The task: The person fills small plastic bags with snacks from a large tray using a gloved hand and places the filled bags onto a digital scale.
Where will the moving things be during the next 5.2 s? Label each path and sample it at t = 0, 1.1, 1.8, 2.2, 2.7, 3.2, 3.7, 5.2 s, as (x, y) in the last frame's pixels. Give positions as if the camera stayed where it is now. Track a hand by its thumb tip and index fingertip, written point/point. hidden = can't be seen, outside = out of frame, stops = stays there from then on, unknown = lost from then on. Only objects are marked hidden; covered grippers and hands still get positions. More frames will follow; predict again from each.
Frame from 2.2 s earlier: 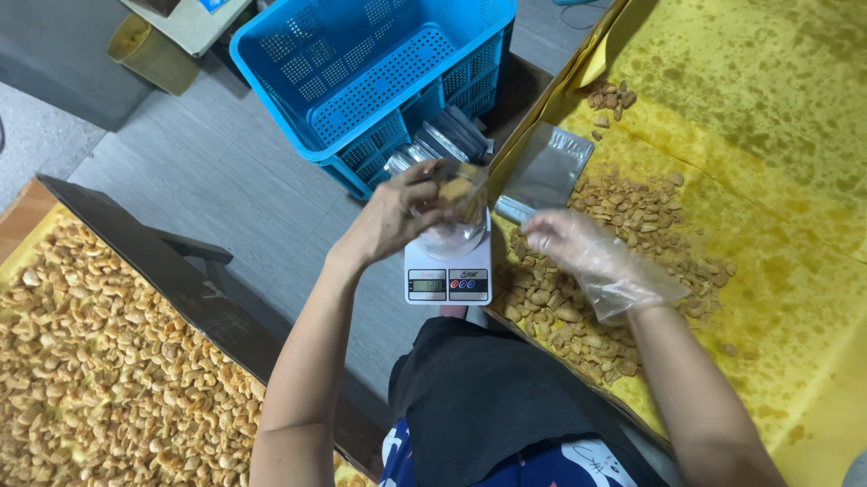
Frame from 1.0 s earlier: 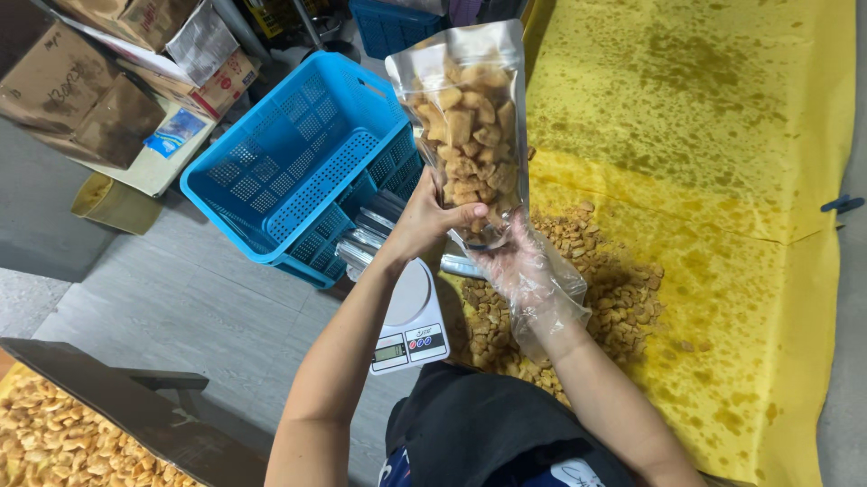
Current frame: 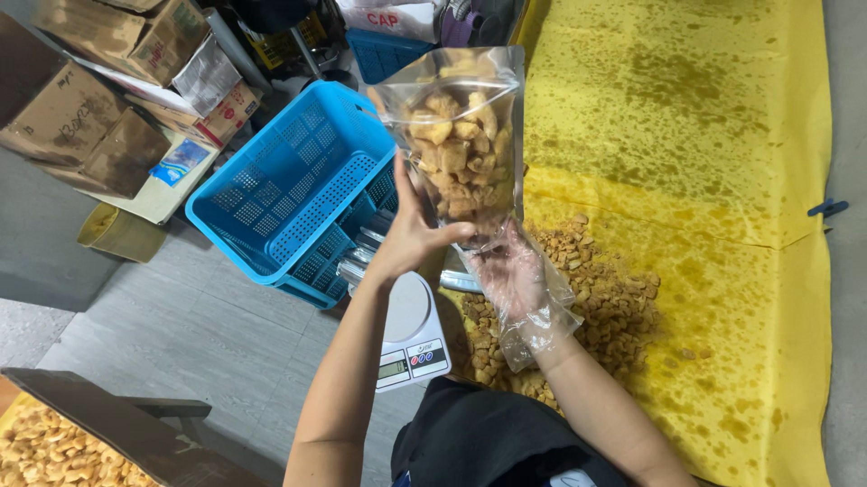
clear pouch filled with snacks: (458, 146) (473, 190) (514, 199) (637, 238) (680, 271) (615, 263) (562, 252) (478, 350)
left hand: (473, 228)/(397, 145) (466, 154)/(452, 150) (483, 184)/(488, 154) (491, 285)/(496, 263) (521, 330)/(521, 319) (541, 222)/(545, 197) (552, 239)/(582, 225) (463, 290)/(475, 257)
right hand: (512, 219)/(485, 210) (510, 245)/(485, 230) (540, 255)/(522, 237) (647, 289)/(620, 265) (694, 323)/(667, 300) (649, 308)/(621, 288) (594, 281)/(563, 267) (482, 281)/(476, 278)

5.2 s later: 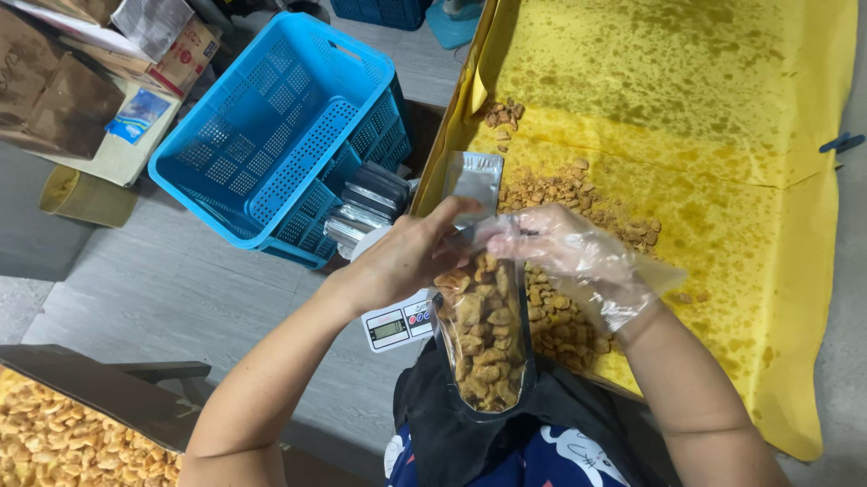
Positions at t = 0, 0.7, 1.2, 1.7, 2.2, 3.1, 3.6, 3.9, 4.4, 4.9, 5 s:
clear pouch filled with snacks: (482, 322) (484, 332) (471, 341) (449, 372) (203, 176) (308, 232) hidden hidden hidden hidden hidden
silver-backed clear plastic pouch: (474, 184) (474, 184) (474, 184) (474, 184) (474, 184) (474, 184) (474, 184) (474, 184) (478, 203) (549, 239) (542, 241)
left hand: (463, 258)/(476, 221) (477, 263)/(465, 257) (403, 292)/(393, 292) (403, 326)/(407, 297) (181, 173)/(183, 146) (304, 236)/(315, 226) (290, 172)/(287, 176) (434, 180)/(433, 169) (473, 250)/(480, 229) (535, 256)/(532, 256) (545, 270)/(541, 268)
right hand: (485, 249)/(477, 244) (496, 249)/(493, 244) (481, 268)/(476, 255) (435, 296)/(423, 293) (206, 134)/(187, 129) (307, 219)/(308, 220) (318, 150)/(316, 145) (471, 174)/(474, 162) (564, 266)/(561, 259) (548, 259)/(545, 256) (546, 263)/(555, 271)

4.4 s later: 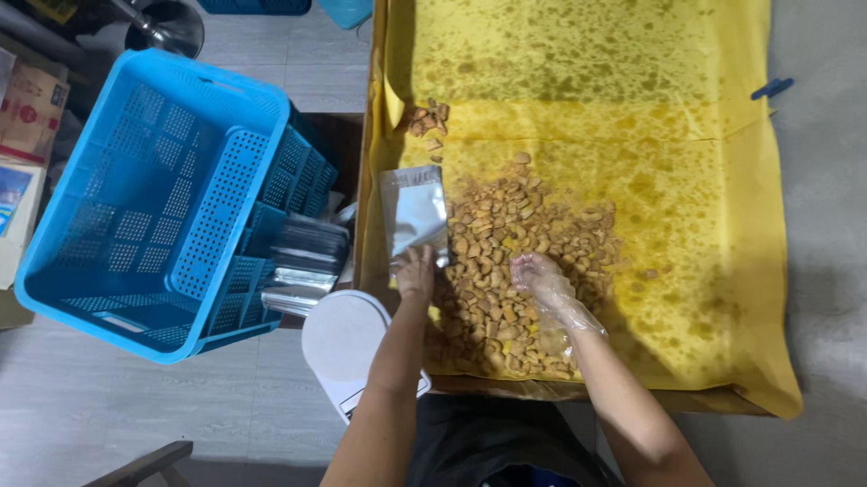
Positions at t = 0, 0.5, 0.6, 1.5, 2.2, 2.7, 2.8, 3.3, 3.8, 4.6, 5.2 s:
silver-backed clear plastic pouch: (415, 216) (495, 249) (489, 251) (493, 239) (515, 246) (503, 247) (499, 246) (513, 231) (510, 241) (494, 243) (528, 267)
left hand: (423, 268)/(423, 244) (487, 270)/(483, 271) (500, 283)/(495, 281) (470, 270)/(480, 246) (497, 268)/(508, 252) (480, 261)/(467, 212) (469, 259)/(460, 209) (473, 257)/(453, 219) (432, 237)/(429, 231) (433, 229)/(441, 227) (437, 232)/(436, 222)
right hand: (517, 271)/(512, 264) (500, 276)/(496, 271) (500, 278)/(510, 281) (486, 251)/(482, 265) (515, 260)/(512, 265) (506, 230)/(506, 237) (499, 240)/(505, 247) (523, 245)/(509, 244) (592, 260)/(563, 238) (558, 262)/(540, 267) (641, 277)/(558, 259)

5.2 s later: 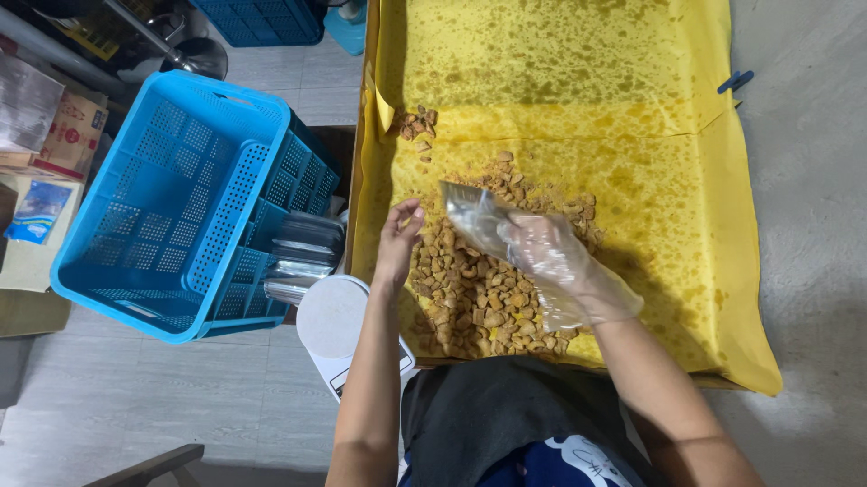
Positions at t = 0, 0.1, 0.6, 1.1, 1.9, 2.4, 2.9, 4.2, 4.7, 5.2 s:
silver-backed clear plastic pouch: (481, 222) (478, 222) (410, 205) (405, 229) (444, 229) (460, 237) (491, 243) (474, 248) (485, 252) (509, 244)
left hand: (419, 214)/(419, 205) (437, 235)/(445, 222) (388, 235)/(417, 184) (388, 254)/(403, 207) (423, 248)/(439, 203) (434, 254)/(456, 213) (484, 264)/(483, 216) (458, 261)/(447, 220) (472, 265)/(463, 224) (499, 265)/(497, 214)
right hand: (572, 217)/(501, 207) (524, 247)/(486, 220) (469, 208)/(468, 210) (474, 320)/(467, 311) (554, 296)/(537, 268) (520, 293)/(534, 270) (563, 237)/(543, 216) (562, 284)/(598, 238) (546, 309)/(551, 279) (621, 252)/(602, 238)

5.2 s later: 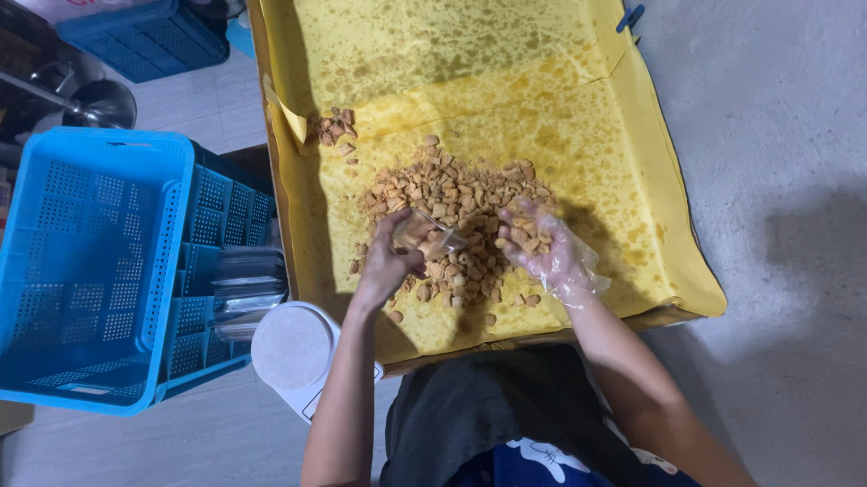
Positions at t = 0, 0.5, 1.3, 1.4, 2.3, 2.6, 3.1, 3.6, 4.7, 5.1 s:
silver-backed clear plastic pouch: (425, 237) (448, 227) (431, 228) (413, 228) (395, 248) (414, 241) (447, 237) (446, 232) (414, 230) (393, 254)
handful of golden snack pieces: (526, 234) (460, 210) hidden hidden hidden hidden hidden hidden hidden hidden
handful of golden snack pieces: hidden hidden hidden hidden hidden (513, 256) (468, 210) hidden hidden hidden
left hand: (419, 260)/(408, 210) (460, 253)/(439, 203) (415, 251)/(412, 206) (399, 248)/(389, 205) (380, 264)/(368, 226) (401, 261)/(390, 216) (464, 255)/(444, 217) (454, 248)/(439, 211) (401, 248)/(390, 202) (376, 275)/(363, 235)
right hand: (537, 217)/(517, 208) (476, 169)/(464, 165) (526, 253)/(521, 241) (534, 286)/(540, 263) (483, 296)/(480, 276) (522, 231)/(500, 230) (491, 181)/(465, 180) (445, 212)/(430, 197) (533, 240)/(540, 210) (484, 269)/(486, 245)

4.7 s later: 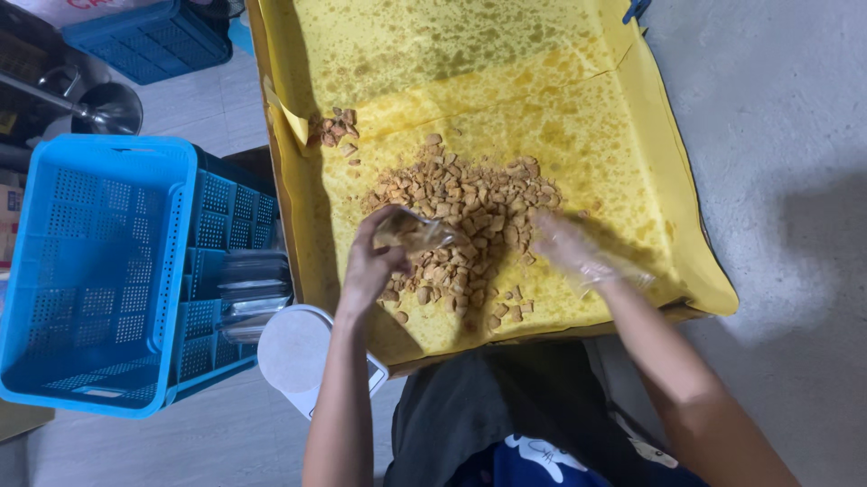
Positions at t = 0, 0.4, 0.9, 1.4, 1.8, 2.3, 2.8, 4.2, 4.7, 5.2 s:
silver-backed clear plastic pouch: (416, 234) (396, 258) (414, 249) (419, 254) (416, 256) (458, 237) (466, 240) (422, 263) (435, 253) (438, 247)
handful of golden snack pieces: hidden hidden hidden hidden hidden hidden hidden hidden (532, 238) (434, 237)
left hand: (403, 252)/(392, 206) (379, 279)/(366, 239) (399, 269)/(388, 226) (405, 272)/(393, 231) (407, 275)/(397, 233) (465, 258)/(455, 215) (458, 246)/(461, 216) (407, 277)/(405, 239) (422, 279)/(417, 230) (447, 266)/(435, 227)
right hand: (538, 241)/(545, 210) (490, 269)/(491, 245) (528, 255)/(527, 256) (531, 255)/(556, 211) (518, 264)/(509, 247) (475, 204)/(475, 180) (527, 209)/(491, 182) (504, 253)/(509, 225) (526, 221)/(520, 218) (443, 217)/(437, 194)

